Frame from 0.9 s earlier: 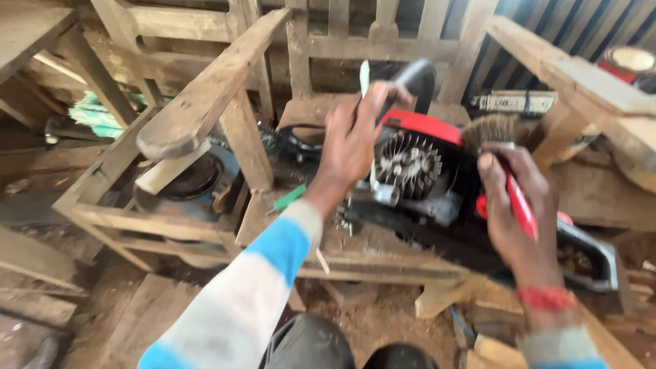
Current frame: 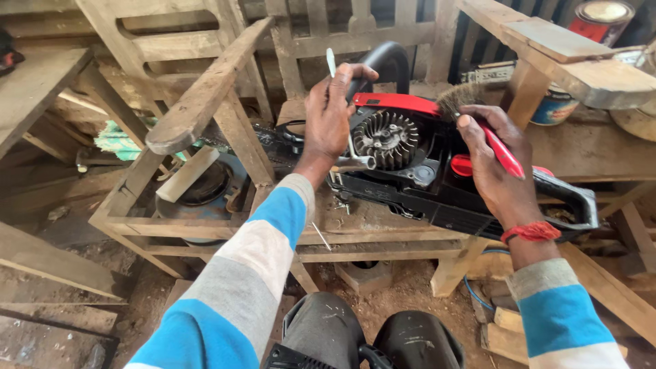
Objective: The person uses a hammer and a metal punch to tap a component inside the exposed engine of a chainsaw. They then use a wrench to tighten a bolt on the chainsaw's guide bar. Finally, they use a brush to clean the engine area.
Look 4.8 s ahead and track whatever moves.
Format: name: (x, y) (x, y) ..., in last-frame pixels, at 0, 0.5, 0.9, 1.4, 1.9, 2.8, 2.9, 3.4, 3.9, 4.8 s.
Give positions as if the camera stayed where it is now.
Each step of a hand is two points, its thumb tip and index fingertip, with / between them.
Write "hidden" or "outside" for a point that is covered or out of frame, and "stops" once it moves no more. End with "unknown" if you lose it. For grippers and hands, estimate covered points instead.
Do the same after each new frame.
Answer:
red-handled paintbrush: (486, 133) (479, 133) (495, 142) (432, 97) (416, 106) (392, 108) (392, 101) (442, 100) (425, 117) (471, 250)
left hand: (342, 63)/(373, 79) (341, 66)/(371, 78) (338, 65)/(364, 76) (331, 61)/(357, 71) (327, 61)/(354, 68) (332, 61)/(358, 70) stops
right hand: (464, 119)/(462, 114) (459, 123)/(458, 115) (490, 119)/(485, 102) (412, 93)/(415, 76) (407, 99)/(420, 109) (389, 118)/(412, 123) (386, 116)/(404, 125) (429, 89)/(450, 100) (419, 123)/(426, 138) (456, 221)/(448, 219)

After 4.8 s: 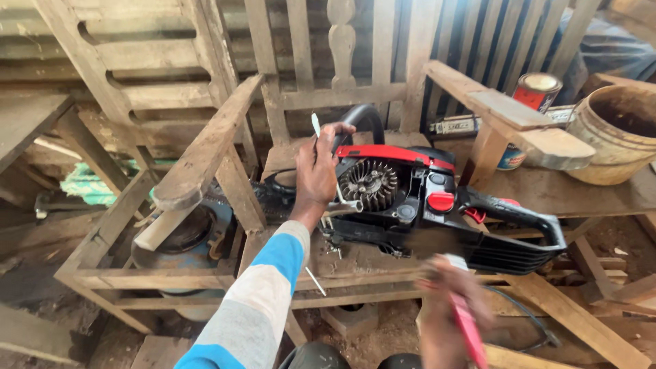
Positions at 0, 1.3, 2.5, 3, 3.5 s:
red-handled paintbrush: (457, 292) (351, 293) (385, 279) (469, 287) (611, 205)
right hand: (442, 265)/(434, 263) (337, 277)/(331, 273) (375, 278)/(361, 273) (462, 264)/(452, 264) (608, 171)/(577, 182)

